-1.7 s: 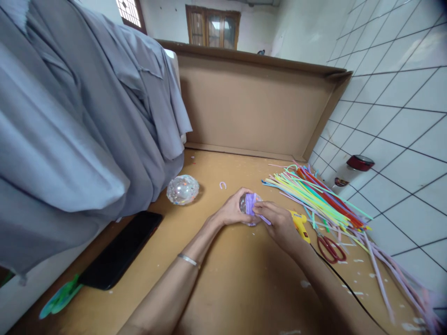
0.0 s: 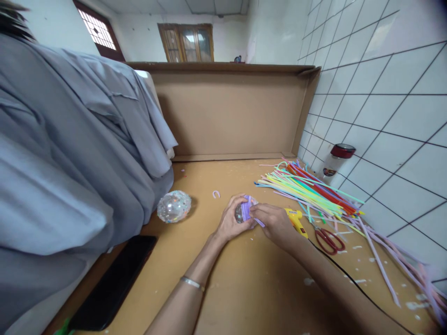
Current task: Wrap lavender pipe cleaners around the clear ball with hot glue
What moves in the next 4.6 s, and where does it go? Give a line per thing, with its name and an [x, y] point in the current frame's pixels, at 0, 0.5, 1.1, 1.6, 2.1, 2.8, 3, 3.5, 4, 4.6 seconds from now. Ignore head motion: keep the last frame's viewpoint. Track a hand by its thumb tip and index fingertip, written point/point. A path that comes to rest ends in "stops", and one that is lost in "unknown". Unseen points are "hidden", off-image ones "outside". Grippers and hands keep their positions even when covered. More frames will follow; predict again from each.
clear ball wrapped with lavender pipe cleaners: [245, 211] [245, 210] [253, 216] stops
left hand: [253, 221]/[249, 202] [253, 222]/[253, 208] [257, 231]/[262, 219] [259, 232]/[263, 221] stops
right hand: [257, 218]/[248, 219] [261, 216]/[249, 217] [259, 211]/[261, 201] [259, 213]/[263, 201] [261, 214]/[263, 203] [262, 215]/[264, 204] [262, 215]/[264, 203] [260, 212]/[264, 204] stops

